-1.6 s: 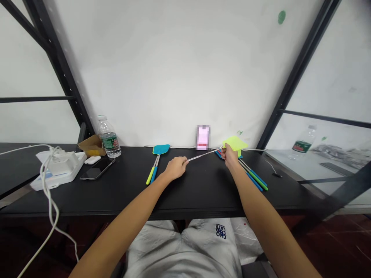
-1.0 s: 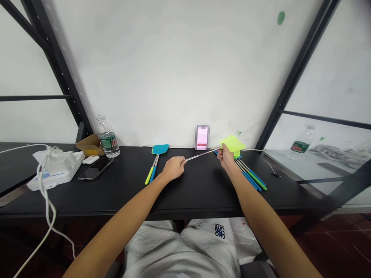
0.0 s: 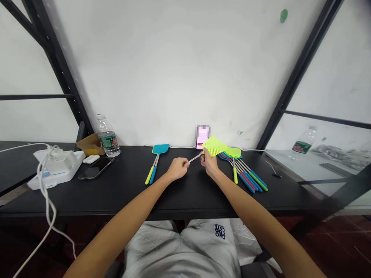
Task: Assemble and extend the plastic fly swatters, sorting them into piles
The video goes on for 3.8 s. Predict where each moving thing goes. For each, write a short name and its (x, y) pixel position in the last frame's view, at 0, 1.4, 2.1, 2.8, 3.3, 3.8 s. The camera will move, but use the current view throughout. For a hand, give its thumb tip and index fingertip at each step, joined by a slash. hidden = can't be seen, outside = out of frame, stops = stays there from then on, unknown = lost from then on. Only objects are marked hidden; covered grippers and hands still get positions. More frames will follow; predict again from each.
yellow-green fly swatter: (206, 150) (174, 149) (159, 150) (160, 152) (159, 152) (153, 151)
yellow-green swatter head: (233, 152) (233, 152) (231, 151) (230, 145) (228, 130) (219, 125)
telescopic metal rod: (234, 163) hidden hidden hidden (230, 145) (223, 145)
left hand: (188, 164)/(189, 169) (176, 153)/(174, 157) (160, 159)/(157, 157) (162, 160)/(154, 156) (162, 160)/(155, 156) (155, 159)/(147, 155)
right hand: (203, 147)/(203, 154) (215, 148)/(216, 151) (230, 160)/(235, 157) (232, 157)/(235, 156) (229, 144)/(230, 146) (221, 143)/(223, 148)

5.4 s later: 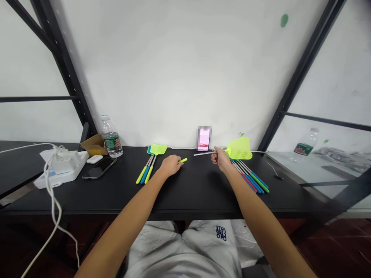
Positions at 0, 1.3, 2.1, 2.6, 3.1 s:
yellow-green swatter head: (239, 149) (214, 149) (202, 153) (203, 149) (203, 148)
telescopic metal rod: (208, 153) (198, 162) (179, 180) (181, 179) (181, 177)
yellow-green handle grip: (182, 161) hidden (171, 168) hidden hidden
left hand: (183, 163)/(180, 165) (196, 168)/(191, 173) (194, 164)/(189, 170) (196, 161)/(193, 168) (197, 160)/(194, 167)
right hand: (213, 145)/(218, 154) (205, 150)/(209, 157) (195, 157)/(198, 165) (199, 152)/(200, 159) (200, 150)/(200, 158)

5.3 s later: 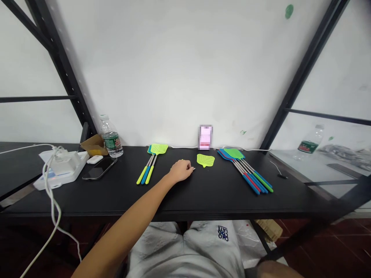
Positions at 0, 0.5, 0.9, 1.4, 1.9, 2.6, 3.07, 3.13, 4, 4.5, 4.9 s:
telescopic metal rod: (193, 169) (194, 170) (193, 172) (179, 178) (189, 166) (200, 154) (200, 154) (200, 153) (199, 158) (196, 155) (195, 155)
yellow-green handle grip: hidden hidden hidden (180, 161) (179, 158) (183, 158) (185, 159) (185, 159) (189, 163) (186, 161) (186, 160)
left hand: (193, 168)/(190, 170) (193, 168)/(190, 170) (193, 167)/(190, 170) (182, 162)/(176, 160) (178, 159)/(177, 161) (181, 160)/(183, 160) (182, 161)/(185, 161) (182, 161)/(185, 161) (193, 164)/(193, 165) (190, 162)/(187, 165) (190, 161)/(187, 164)

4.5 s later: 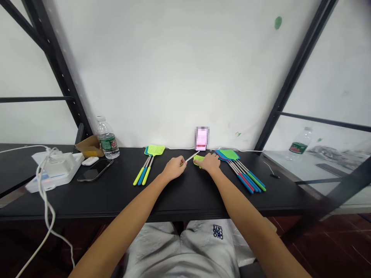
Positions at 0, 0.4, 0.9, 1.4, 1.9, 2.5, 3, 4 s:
yellow-green swatter head: (199, 161) (202, 158) (211, 141) (208, 142) (208, 145) (205, 146) (209, 145) (227, 147)
right hand: (195, 160)/(209, 156) (200, 162)/(206, 158) (209, 143)/(212, 150) (206, 145)/(210, 151) (205, 147)/(209, 151) (203, 149)/(207, 153) (197, 148)/(201, 156) (211, 147)/(217, 152)

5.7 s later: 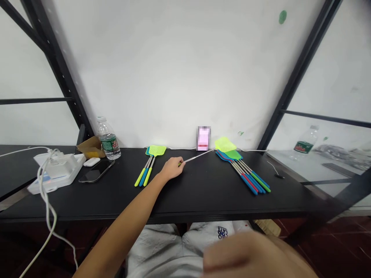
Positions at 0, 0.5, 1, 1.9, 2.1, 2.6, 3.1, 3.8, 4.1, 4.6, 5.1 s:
yellow-green swatter head: (225, 144) (226, 133) (231, 146) (213, 146) (212, 142) (175, 122) (163, 149) stops
telescopic metal rod: (199, 155) (199, 149) (203, 156) (195, 155) (194, 155) (173, 142) hidden hidden hidden hidden (157, 162)
yellow-green handle grip: (180, 163) hidden hidden hidden hidden (171, 172) (159, 177) hidden hidden hidden (152, 176)
green swatter head: (233, 155) (233, 155) (233, 155) (233, 155) (233, 155) (233, 155) (233, 155) (233, 154) (227, 155) (218, 149) (169, 163)
metal rod with green handle: (258, 178) (258, 178) (258, 178) (258, 178) (258, 178) (258, 178) (258, 178) (259, 179) (261, 180) (252, 176) (208, 167)
left hand: (185, 163)/(184, 165) (185, 159)/(184, 162) (188, 163)/(186, 167) (187, 161)/(186, 166) (189, 160)/(188, 166) (174, 149)/(175, 155) (165, 162)/(161, 160) (162, 163)/(157, 160) (160, 163)/(156, 161) (170, 156)/(168, 158) (178, 164)/(178, 164)

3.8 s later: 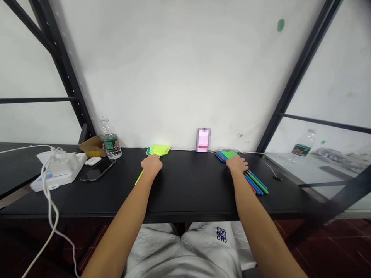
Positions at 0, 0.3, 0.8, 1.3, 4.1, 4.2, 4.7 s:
green swatter head: (230, 154) (224, 155) (216, 150) (169, 162) (200, 154) (200, 153) (210, 156)
metal rod with green handle: (256, 179) (257, 180) (249, 176) (206, 166) (173, 189) stops
left hand: (162, 163)/(157, 161) (160, 163)/(156, 161) (170, 157)/(167, 158) (178, 164)/(177, 165) (192, 165)/(190, 171) (192, 165)/(190, 170) (190, 160)/(188, 167)
right hand: (231, 161)/(236, 159) (231, 162)/(235, 160) (224, 158)/(224, 156) (183, 164)/(180, 162) (190, 157)/(194, 162) (190, 156)/(193, 161) (204, 157)/(208, 161)

